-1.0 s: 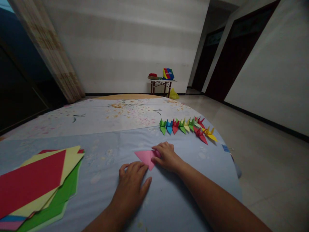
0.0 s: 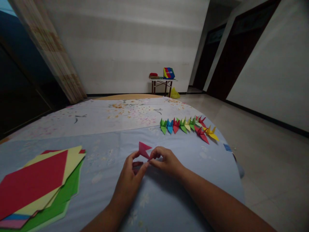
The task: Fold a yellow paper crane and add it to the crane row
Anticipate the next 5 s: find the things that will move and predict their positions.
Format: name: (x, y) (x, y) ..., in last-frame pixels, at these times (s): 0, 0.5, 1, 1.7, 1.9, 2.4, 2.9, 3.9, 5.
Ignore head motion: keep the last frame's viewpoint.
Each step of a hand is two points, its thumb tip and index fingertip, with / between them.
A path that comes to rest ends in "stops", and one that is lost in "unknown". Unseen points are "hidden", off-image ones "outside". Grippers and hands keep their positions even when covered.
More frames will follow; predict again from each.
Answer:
pink folded origami paper: (145, 152) (140, 159) (145, 162) (146, 163) (146, 163) (146, 164) (146, 163) (146, 162) (149, 163)
left hand: (146, 163)/(139, 152) (146, 162)/(139, 151) (146, 162)/(139, 150) (146, 163)/(140, 150) (146, 164)/(140, 150) (147, 164)/(141, 151) (147, 163)/(142, 151) (148, 163)/(143, 152) (151, 169)/(149, 153)
right hand: (150, 162)/(151, 160) (147, 169)/(147, 165) (151, 168)/(148, 163) (152, 167)/(149, 164) (151, 168)/(148, 164) (151, 170)/(149, 164) (151, 168)/(149, 163) (152, 167)/(150, 161) (150, 161)/(147, 158)

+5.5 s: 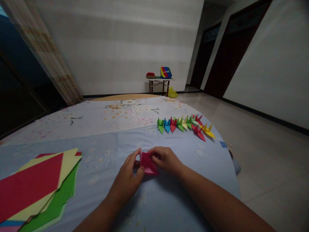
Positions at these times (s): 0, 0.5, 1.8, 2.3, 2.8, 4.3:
pink folded origami paper: (148, 164) (146, 167) (148, 168) (142, 170) (142, 161) (142, 172)
left hand: (142, 165)/(141, 149) (138, 168)/(147, 159) (141, 174)/(147, 165) (140, 158)/(139, 153) (139, 155)/(140, 153) (141, 157)/(142, 156)
right hand: (152, 157)/(146, 156) (155, 161)/(149, 160) (151, 160)/(153, 159) (147, 161)/(148, 160) (148, 157)/(149, 154) (142, 160)/(143, 160)

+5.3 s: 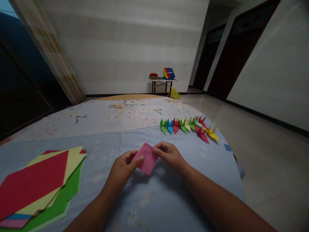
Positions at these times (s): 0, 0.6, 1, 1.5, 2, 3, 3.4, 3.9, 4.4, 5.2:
pink folded origami paper: (146, 159) (151, 165) stops
left hand: (144, 156)/(145, 153) (147, 161)/(149, 163) (146, 159)/(149, 160) (148, 170)/(150, 160) (152, 188)/(158, 173) (149, 186)/(157, 174) (150, 186)/(159, 172) (148, 179)/(152, 177) (154, 181)/(155, 179) (161, 194)/(157, 179)
right hand: (153, 150)/(154, 153) (153, 153)/(154, 152) (154, 152)/(154, 151) (150, 156)/(150, 155) (149, 154)/(154, 150) (164, 164)/(162, 147) (159, 164)/(158, 149) (159, 164)/(158, 156) (159, 165)/(158, 158) (151, 162)/(157, 154)

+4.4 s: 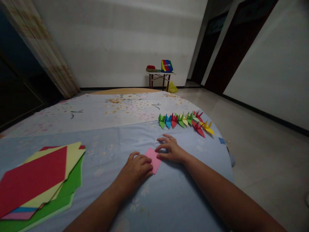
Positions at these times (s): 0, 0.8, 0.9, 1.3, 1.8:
left hand: (153, 172)/(153, 171) (160, 184)/(156, 171) (160, 184)/(155, 170) stops
right hand: (157, 159)/(156, 152) (150, 155)/(156, 148) (149, 152)/(155, 146) (147, 150)/(153, 145) (149, 148)/(154, 144)

